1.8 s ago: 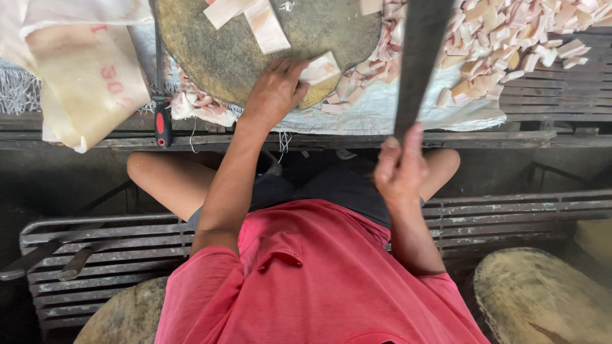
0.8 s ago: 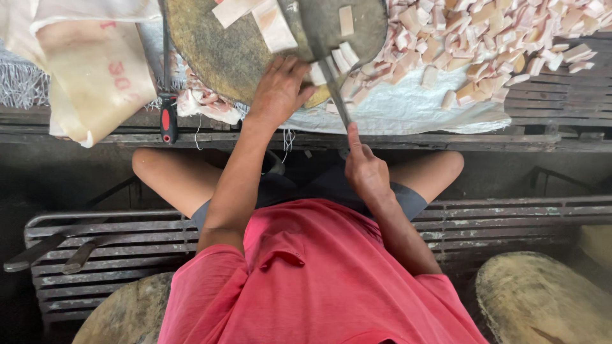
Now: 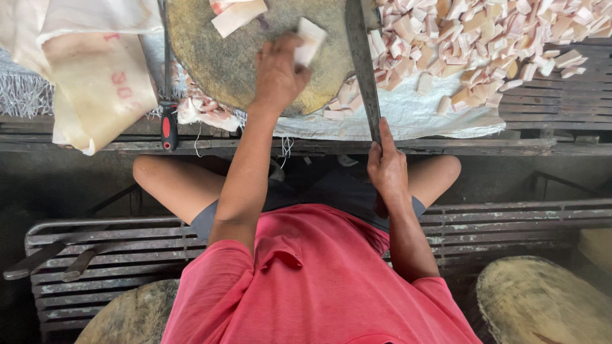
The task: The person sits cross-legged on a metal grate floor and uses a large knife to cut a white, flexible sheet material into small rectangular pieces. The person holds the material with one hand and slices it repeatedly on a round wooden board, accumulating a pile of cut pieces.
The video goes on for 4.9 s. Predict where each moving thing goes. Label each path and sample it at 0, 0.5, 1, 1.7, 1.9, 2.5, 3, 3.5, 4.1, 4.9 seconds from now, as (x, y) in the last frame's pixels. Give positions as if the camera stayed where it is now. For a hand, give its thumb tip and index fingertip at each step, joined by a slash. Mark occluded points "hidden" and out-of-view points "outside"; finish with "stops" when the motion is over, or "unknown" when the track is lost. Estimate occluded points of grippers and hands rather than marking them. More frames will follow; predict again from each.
large steel knife: (366, 81) (410, 80) (397, 81) (338, 81) (375, 85) (320, 99) (360, 78) (362, 87) (333, 89) (321, 91)
pale rind strip 2: (307, 42) (318, 83) (317, 86) (313, 84) (312, 88) hidden hidden hidden hidden hidden
pale rind strip 3: (239, 16) (239, 16) (239, 16) (239, 16) (239, 16) (238, 14) (242, 17) (307, 86) (306, 93) (307, 85)
left hand: (304, 73)/(298, 46) (295, 104)/(305, 80) (296, 99)/(303, 83) (302, 97)/(305, 83) (303, 96)/(303, 83) (237, 35)/(218, 0) (241, 38)/(229, 18) (287, 81)/(289, 73) (296, 103)/(294, 86) (303, 97)/(300, 84)
right hand: (376, 146)/(386, 119) (389, 153)/(410, 130) (382, 150)/(399, 126) (364, 154)/(365, 127) (371, 156)/(382, 131) (353, 161)/(357, 133) (372, 141)/(381, 113) (369, 146)/(380, 118) (357, 154)/(360, 128) (358, 156)/(354, 152)

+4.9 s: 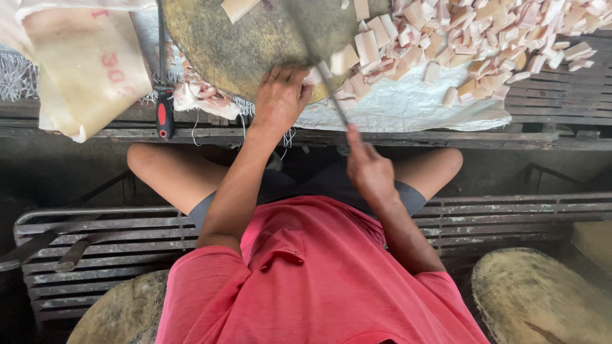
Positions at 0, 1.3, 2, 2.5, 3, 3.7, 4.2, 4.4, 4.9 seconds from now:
large steel knife: (325, 81) (370, 77) (374, 77) (375, 78) (375, 84) (317, 87) (340, 78) (380, 61) (361, 72)
pale rind strip 4: (240, 7) (309, 70) (311, 78) (305, 82) (306, 85) (300, 82) hidden hidden hidden
pale rind strip 5: hidden hidden hidden hidden hidden hidden outside (248, 10) (306, 36)
left hand: (307, 87)/(304, 73) (296, 71)/(302, 65) (300, 81)/(298, 69) (291, 82)/(290, 77) (294, 81)/(293, 81) (291, 84)/(285, 83) (250, 37)/(247, 14) outside (299, 49)/(296, 46)
right hand: (362, 149)/(358, 145) (375, 141)/(388, 113) (378, 147)/(392, 123) (376, 153)/(391, 128) (371, 151)/(384, 131) (348, 158)/(349, 130) (363, 143)/(371, 115) (381, 126)/(393, 96) (366, 137)/(380, 108)

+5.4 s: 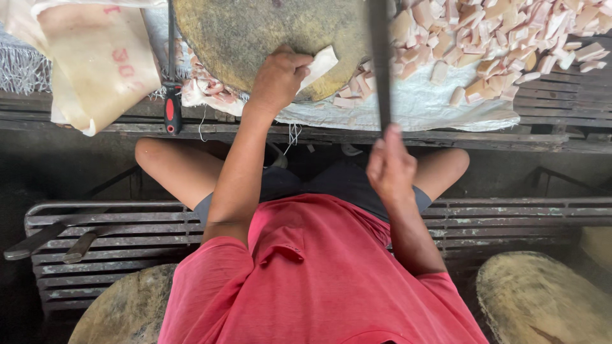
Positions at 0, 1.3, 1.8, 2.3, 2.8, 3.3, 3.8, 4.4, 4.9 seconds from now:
large steel knife: (382, 72) (346, 82) (298, 97) (388, 48) (380, 59) (373, 69) (338, 76) (361, 76) (354, 81)
pale rind strip 5: (317, 69) (298, 79) hidden hidden hidden hidden hidden hidden hidden
pale rind strip 6: hidden hidden hidden outside outside (318, 64) (310, 74) (305, 76) (299, 75)
left hand: (308, 70)/(309, 61) (283, 82)/(286, 82) (254, 52)/(251, 43) outside outside (306, 69)/(310, 56) (287, 78)/(285, 64) (291, 75)/(289, 68) (293, 75)/(286, 68)
right hand: (382, 145)/(393, 123) (359, 157)/(365, 133) (344, 161)/(345, 133) (392, 121)/(407, 92) (380, 127)/(394, 98) (377, 134)/(392, 102) (362, 147)/(364, 118) (370, 148)/(379, 120) (364, 150)/(375, 125)

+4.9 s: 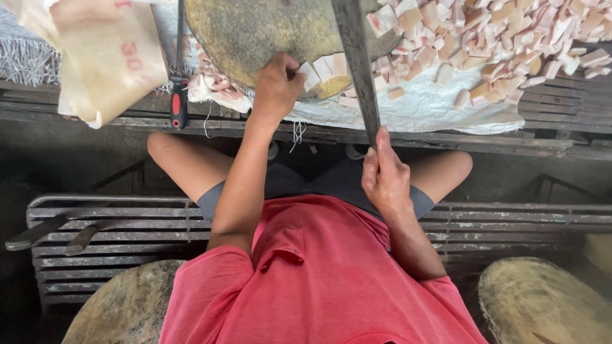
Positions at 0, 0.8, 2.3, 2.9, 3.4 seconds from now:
large steel knife: (363, 84) (380, 67) (390, 79) (330, 88) (369, 76)
left hand: (302, 76)/(294, 69) outside (306, 92)/(313, 76) (305, 92)/(310, 76) (324, 87)/(331, 66)
right hand: (370, 153)/(382, 128) (385, 136)/(397, 108) (385, 152)/(398, 127) (363, 161)/(364, 133) (384, 143)/(398, 114)

